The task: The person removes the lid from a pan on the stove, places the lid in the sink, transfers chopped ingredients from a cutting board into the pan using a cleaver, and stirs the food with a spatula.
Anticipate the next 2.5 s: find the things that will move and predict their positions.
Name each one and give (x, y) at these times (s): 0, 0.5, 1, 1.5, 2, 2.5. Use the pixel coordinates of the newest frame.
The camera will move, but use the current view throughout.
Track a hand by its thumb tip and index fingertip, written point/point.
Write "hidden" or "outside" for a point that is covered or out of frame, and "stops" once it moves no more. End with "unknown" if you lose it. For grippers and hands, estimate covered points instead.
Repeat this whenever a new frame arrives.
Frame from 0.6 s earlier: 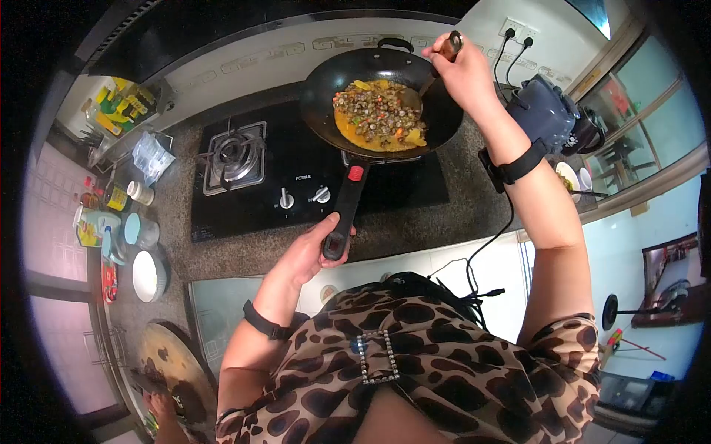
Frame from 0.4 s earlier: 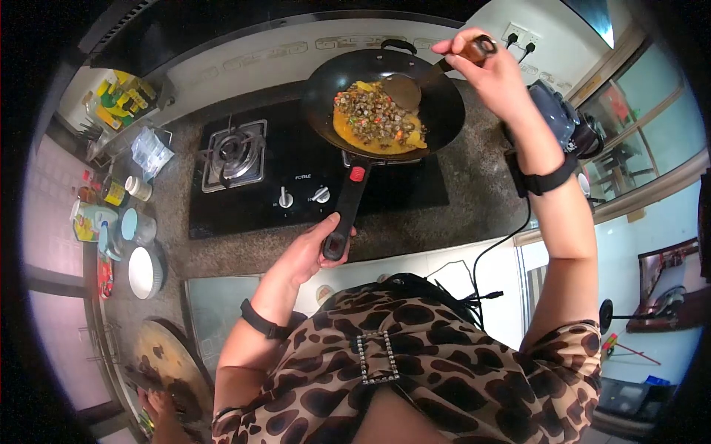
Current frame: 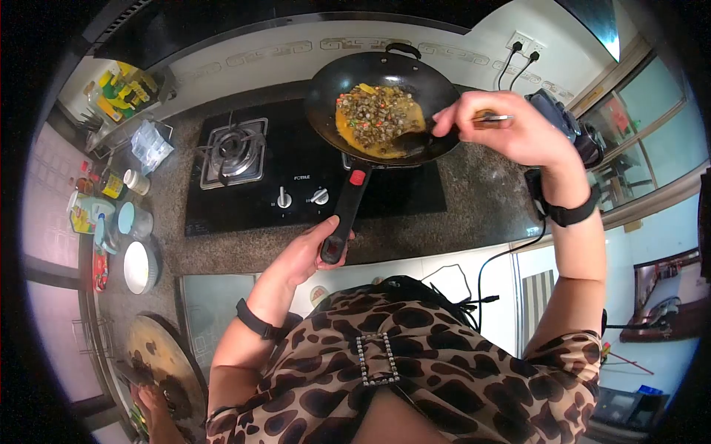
metal spatula with wooden handle: (438, 133) (408, 83) (426, 101) (417, 117) (422, 136) (421, 123)
right hand: (466, 134)/(476, 135) (429, 93)/(436, 95) (461, 122)/(469, 122) (456, 154)/(466, 154) (461, 166)/(466, 167) (452, 154)/(454, 155)

